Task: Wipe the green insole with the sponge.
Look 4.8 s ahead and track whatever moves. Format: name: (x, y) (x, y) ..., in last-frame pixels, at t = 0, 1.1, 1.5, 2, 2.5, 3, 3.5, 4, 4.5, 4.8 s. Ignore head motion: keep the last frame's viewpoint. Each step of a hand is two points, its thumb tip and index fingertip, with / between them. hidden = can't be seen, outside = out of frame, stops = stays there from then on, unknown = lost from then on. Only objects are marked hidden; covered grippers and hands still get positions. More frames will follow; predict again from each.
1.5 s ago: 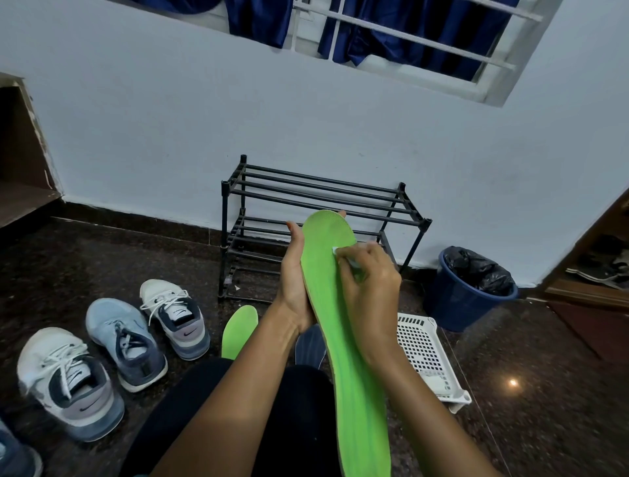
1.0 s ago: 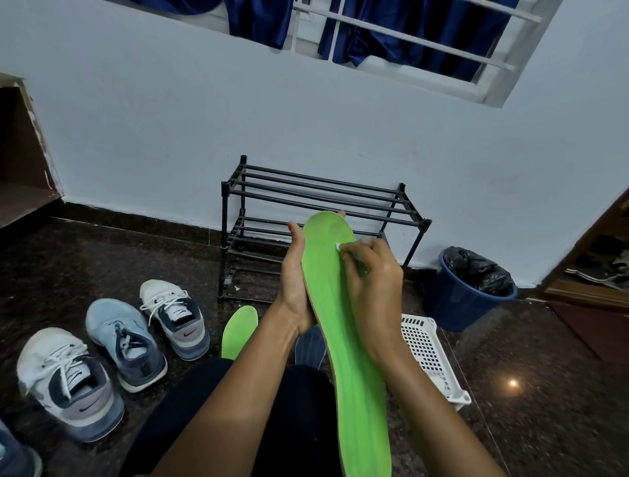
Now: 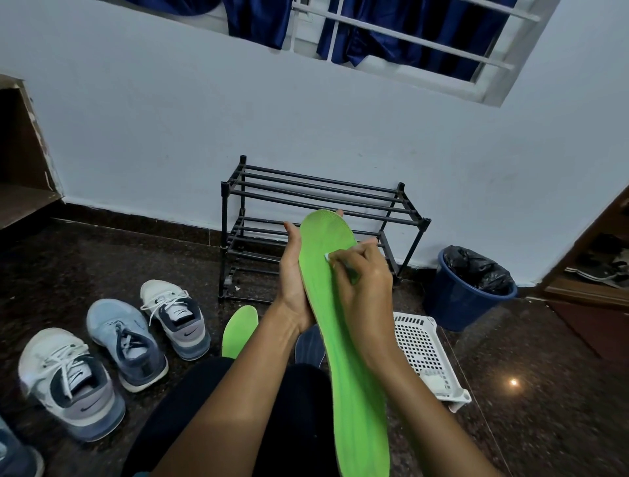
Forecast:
green insole: (340, 336) (332, 337) (328, 337) (323, 337) (322, 336) (323, 336) (325, 336) (336, 336) stops
small white-blue sponge: (330, 258) (316, 268) (309, 282) (304, 288) (305, 285) (316, 279) (318, 275) (326, 266) (327, 270) (323, 283)
left hand: (290, 220)/(354, 217) (283, 218)/(349, 215) (280, 219)/(342, 211) (277, 218)/(339, 210) (279, 217)/(339, 209) (277, 219)/(343, 211) (278, 219)/(342, 209) (282, 219)/(351, 217) (284, 217)/(350, 216) (280, 218)/(346, 213)
right hand: (335, 258)/(329, 253) (320, 270)/(311, 267) (314, 283)/(305, 279) (310, 291)/(300, 287) (312, 288)/(301, 282) (308, 276)/(297, 271) (309, 271)/(300, 268) (327, 267)/(322, 264) (331, 271)/(323, 267) (319, 283)/(315, 280)

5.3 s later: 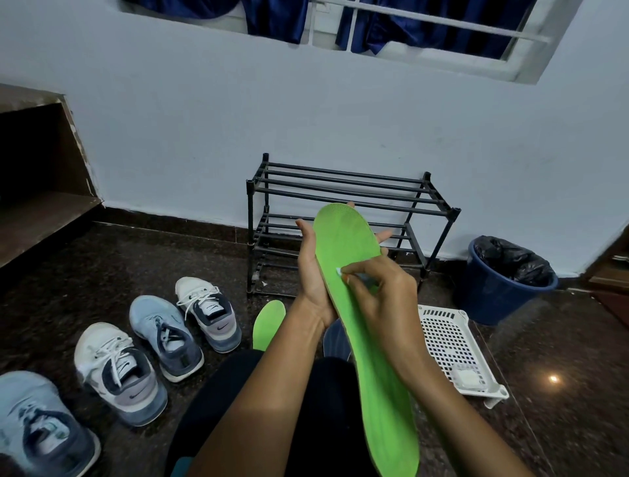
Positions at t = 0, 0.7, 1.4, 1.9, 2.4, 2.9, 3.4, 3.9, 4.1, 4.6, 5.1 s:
small white-blue sponge: (343, 272) (352, 264) (346, 278) (356, 268) (367, 265) (364, 269) (358, 273) (358, 276) (369, 256) (359, 261) (357, 269)
right hand: (348, 275)/(342, 271) (356, 266)/(351, 261) (343, 279)/(338, 275) (355, 270)/(350, 265) (367, 267)/(361, 260) (365, 270)/(359, 264) (361, 275)/(354, 270) (358, 277)/(350, 272) (370, 259)/(365, 254) (363, 264)/(358, 256) (357, 269)/(352, 264)

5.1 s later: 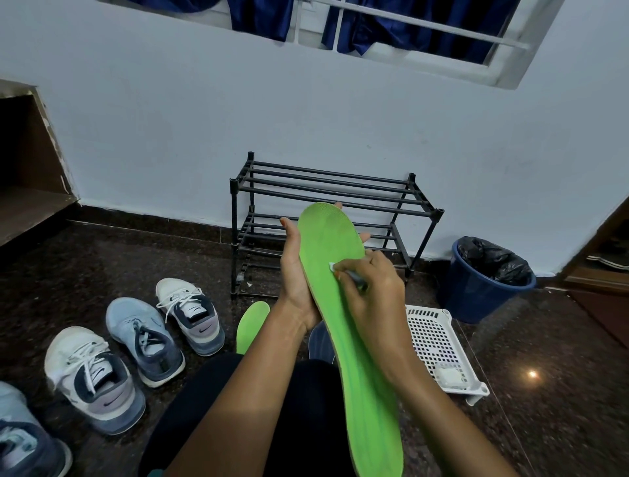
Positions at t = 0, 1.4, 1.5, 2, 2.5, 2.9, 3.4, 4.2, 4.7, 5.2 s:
green insole: (346, 332) (354, 335) (352, 334) (349, 331) (345, 302) (339, 301) (332, 300) (335, 301) (332, 300) (329, 300)
small white-blue sponge: (339, 269) (354, 245) (351, 249) (345, 282) (344, 256) (336, 256) (326, 252) (330, 243) (324, 259) (319, 273)
left hand: (288, 215)/(350, 210) (292, 220)/(352, 217) (292, 220)/(354, 216) (289, 217)/(351, 218) (301, 222)/(365, 239) (295, 222)/(358, 238) (291, 221)/(354, 234) (292, 222)/(353, 232) (291, 223)/(362, 237) (291, 218)/(358, 235)
right hand: (339, 270)/(334, 265) (357, 250)/(351, 242) (354, 255)/(348, 247) (339, 283)/(336, 276) (338, 257)/(333, 249) (339, 257)/(333, 251) (331, 253)/(328, 247) (333, 247)/(329, 239) (325, 258)/(318, 252) (334, 275)/(313, 259)

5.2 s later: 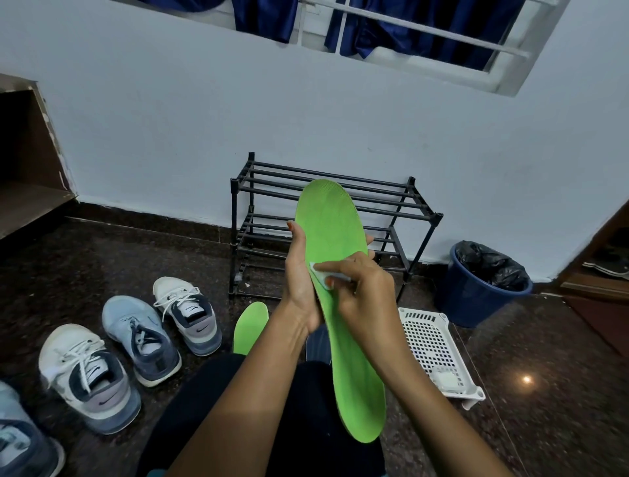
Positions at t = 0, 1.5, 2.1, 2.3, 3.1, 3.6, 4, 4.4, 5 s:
small white-blue sponge: (320, 274) (317, 272) (321, 276) (337, 258) (325, 276) (328, 264) stops
left hand: (294, 219)/(360, 237) (290, 220)/(355, 235) (285, 220)/(352, 233) (289, 222)/(358, 235) (280, 220)/(352, 231) stops
right hand: (336, 277)/(315, 260) (319, 276)/(309, 261) (320, 280)/(312, 266) (336, 260)/(331, 252) (327, 278)/(320, 267) (330, 266)/(325, 259) (333, 267)/(328, 258) (332, 274)/(325, 264) (334, 273)/(327, 261)

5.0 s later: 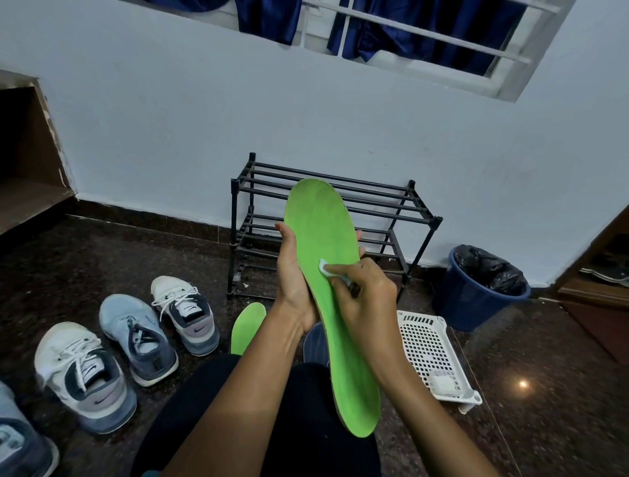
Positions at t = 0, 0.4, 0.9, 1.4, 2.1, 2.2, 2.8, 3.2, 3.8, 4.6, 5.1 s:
small white-blue sponge: (327, 270) (338, 247) (338, 256) (325, 286) (319, 295) (320, 287) (323, 284) (320, 298) (321, 299) (328, 293) (328, 284)
right hand: (333, 275)/(326, 263) (343, 248)/(338, 242) (341, 257)/(336, 250) (327, 291)/(319, 277) (322, 299)/(309, 288) (323, 290)/(311, 280) (325, 285)/(315, 273) (322, 303)/(310, 290) (324, 304)/(312, 290) (332, 298)/(322, 286) (337, 291)/(327, 278)

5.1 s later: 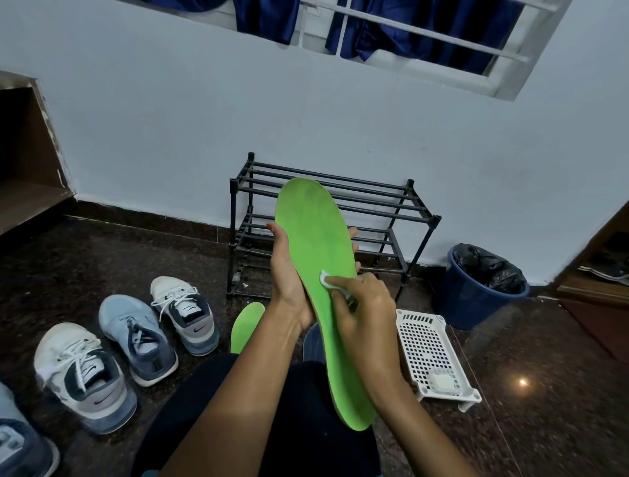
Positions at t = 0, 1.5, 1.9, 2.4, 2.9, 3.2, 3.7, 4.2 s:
green insole: (321, 298) (327, 299) (318, 299) (323, 298) (320, 298) (316, 298) (322, 298) (333, 281)
small white-blue sponge: (327, 282) (333, 280) (322, 290) (326, 276) (320, 281) (317, 281) (327, 273) (340, 253)
left hand: (272, 221)/(344, 228) (277, 221)/(350, 231) (272, 221)/(345, 229) (271, 222)/(344, 228) (273, 222)/(346, 229) (270, 222)/(339, 228) (275, 221)/(344, 228) (309, 218)/(364, 237)
right hand: (335, 289)/(326, 276) (338, 282)/(327, 272) (328, 295)/(315, 282) (334, 282)/(320, 269) (326, 284)/(313, 274) (323, 285)/(309, 273) (331, 278)/(320, 266) (344, 254)/(337, 240)

